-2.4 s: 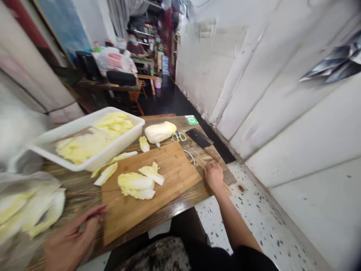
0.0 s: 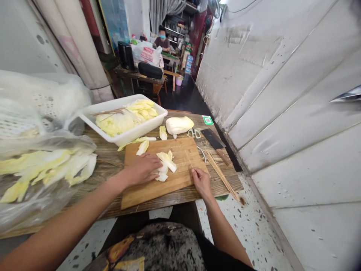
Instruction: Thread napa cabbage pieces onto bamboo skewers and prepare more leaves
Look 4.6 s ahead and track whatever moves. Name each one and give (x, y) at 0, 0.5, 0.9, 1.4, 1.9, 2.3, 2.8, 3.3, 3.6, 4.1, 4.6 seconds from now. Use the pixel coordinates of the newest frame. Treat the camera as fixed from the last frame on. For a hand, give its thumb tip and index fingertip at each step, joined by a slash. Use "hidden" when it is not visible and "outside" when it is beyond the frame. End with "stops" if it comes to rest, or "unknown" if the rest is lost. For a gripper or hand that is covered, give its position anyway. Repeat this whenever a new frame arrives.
thin bamboo skewer: (190, 167) (194, 168) (199, 172) (179, 206) (180, 211) (178, 210) (180, 213) (172, 226) (175, 227) (175, 231) (174, 231)
narrow cabbage leaf strip: hidden (164, 169) (157, 183) (142, 213) (143, 212) (142, 214) (147, 213) (157, 215) (157, 216) stops
right hand: (193, 169)/(189, 171) (196, 170)/(191, 171) (200, 180)/(197, 171) (193, 221)/(182, 206) (191, 224)/(180, 208) (191, 222)/(179, 208) (192, 221)/(181, 210) (186, 234)/(174, 222) (187, 236)/(177, 225) (186, 239)/(178, 228) (187, 240)/(178, 227)

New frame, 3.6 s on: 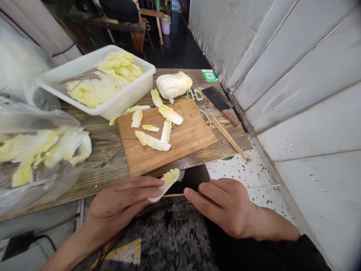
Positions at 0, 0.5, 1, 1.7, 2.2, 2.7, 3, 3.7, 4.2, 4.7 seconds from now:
thin bamboo skewer: (184, 194) (184, 197) (184, 197) (181, 196) (179, 195) (183, 197) (183, 196) (174, 193) hidden hidden
narrow cabbage leaf strip: (165, 184) (165, 184) (164, 185) (164, 186) (163, 182) (168, 183) (168, 182) (160, 182) (164, 178) (172, 174)
left hand: (153, 197)/(164, 194) (152, 199)/(166, 194) (154, 201)/(164, 197) (156, 202)/(165, 195) (160, 201)/(167, 193) (154, 210)/(167, 197) (162, 202)/(169, 195) (161, 199)/(167, 196) (169, 197)/(173, 194) (182, 192)/(177, 194)
right hand: (198, 201)/(186, 192) (197, 203)/(187, 194) (199, 204)/(188, 194) (196, 204)/(184, 192) (192, 201)/(181, 192) (195, 206)/(185, 196) (199, 208)/(186, 195) (184, 196)/(179, 193) (183, 196)/(182, 199) (192, 193)/(193, 197)

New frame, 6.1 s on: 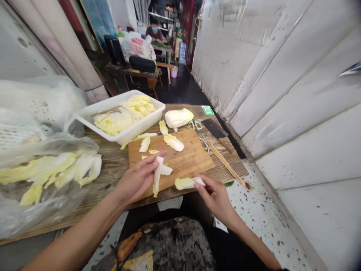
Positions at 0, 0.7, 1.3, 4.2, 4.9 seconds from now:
thin bamboo skewer: (195, 181) (185, 185) (187, 189) (193, 213) (195, 215)
narrow cabbage leaf strip: (188, 183) (194, 189) (198, 191) (203, 198) (203, 200)
slender cabbage leaf strip: (157, 175) (159, 185) (162, 189) (163, 194) (168, 198)
left hand: (160, 162)/(165, 152) (160, 177)/(159, 172) (162, 183)/(162, 181) (139, 217)/(160, 206) (155, 223)/(164, 212)
right hand: (197, 184)/(193, 177) (202, 190)/(204, 201) (206, 194)/(205, 203) (215, 222)/(205, 206) (215, 223)/(205, 207)

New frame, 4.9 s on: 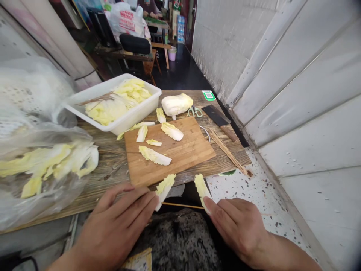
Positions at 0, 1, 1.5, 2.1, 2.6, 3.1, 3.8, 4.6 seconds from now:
thin bamboo skewer: (194, 207) (179, 211) (198, 159) (204, 159) (187, 174) (183, 186) (187, 198) (193, 200)
narrow cabbage leaf strip: (202, 191) (186, 192) (193, 173) (200, 167) (200, 177) (198, 187) (200, 194) (207, 190)
slender cabbage leaf strip: (164, 190) (173, 197) (191, 170) (198, 164) (198, 175) (195, 185) (198, 192) (204, 191)
long frilly cabbage leaf: (155, 157) (155, 157) (155, 157) (157, 156) (159, 172) (150, 180) (155, 193) (159, 179)
left hand: (149, 217)/(161, 204) (160, 234)/(174, 216) (138, 164)/(142, 146) (163, 158)/(170, 158) (159, 167)/(156, 158) (155, 182)/(155, 178) (152, 192)/(154, 191) (138, 203)/(160, 189)
right hand: (214, 214)/(204, 199) (193, 217)/(185, 201) (205, 166)/(204, 172) (208, 163)/(209, 171) (208, 185)/(202, 177) (207, 195)/(201, 188) (211, 203)/(205, 197) (220, 209)/(212, 195)

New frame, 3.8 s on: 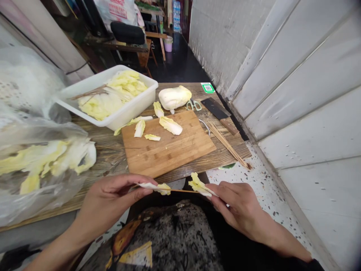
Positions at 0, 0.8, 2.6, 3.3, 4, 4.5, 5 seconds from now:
thin bamboo skewer: (188, 191) (194, 194) (187, 199) (197, 163) (221, 138) (218, 143) (216, 157)
narrow cabbage leaf strip: (201, 187) (208, 183) (202, 182) (184, 169) (211, 144) (209, 149) (211, 155)
slender cabbage leaf strip: (199, 186) (205, 184) (199, 183) (182, 168) (210, 139) (209, 145) (210, 153)
long frilly cabbage leaf: (155, 187) (159, 174) hidden (179, 167) (209, 136) (207, 142) (208, 152)
broad curved cabbage leaf: (170, 126) (170, 126) (170, 126) (170, 126) (170, 126) (173, 129) (175, 133)
left hand: (152, 187)/(154, 186) (138, 198)/(160, 184) unknown
right hand: (213, 196)/(206, 190) (222, 202)/(213, 188) (214, 204)/(202, 189) (193, 171)/(193, 174) (222, 152)/(218, 157) (221, 157)/(217, 162) (221, 166)/(217, 158)

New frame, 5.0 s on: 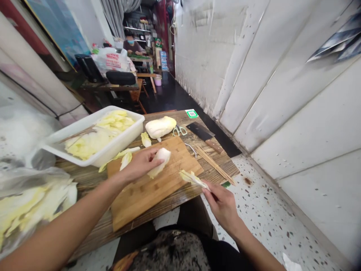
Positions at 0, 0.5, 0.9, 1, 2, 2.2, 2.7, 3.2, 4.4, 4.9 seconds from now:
thin bamboo skewer: (199, 181) (181, 186) (178, 189) (178, 192) (165, 225) (163, 226) (180, 201) (183, 193) (194, 188) (187, 189)
narrow cabbage leaf strip: (193, 180) (174, 193) (171, 195) (171, 196) (180, 209) (180, 208) (178, 208) (181, 200) (186, 196) (181, 195)
slender cabbage leaf strip: (192, 178) (173, 191) (170, 192) (170, 195) (175, 215) (175, 215) (176, 206) (179, 198) (185, 193) (180, 192)
long frilly cabbage leaf: (191, 177) (171, 189) (168, 191) (168, 193) (170, 218) (170, 218) (174, 205) (177, 197) (184, 191) (178, 190)
broad curved cabbage leaf: (160, 162) (133, 193) (123, 189) (123, 189) (101, 215) (102, 221) (113, 200) (135, 198) (171, 159) (171, 159)
left hand: (166, 159)/(166, 154) (142, 191)/(143, 180) (133, 178)/(124, 180) (132, 179)/(122, 185) (106, 226)/(119, 207) (109, 236)/(120, 213) (109, 207)/(112, 191) (131, 191)/(128, 186) (140, 167)/(146, 159) (134, 169)/(132, 164)
right hand: (204, 191)/(199, 182) (184, 191)/(183, 198) (181, 195)/(182, 203) (181, 196)/(182, 205) (195, 225)/(184, 211) (194, 228)/(185, 214) (190, 206)/(186, 210) (192, 199)/(188, 202) (199, 196)/(194, 194) (193, 196)/(188, 193)

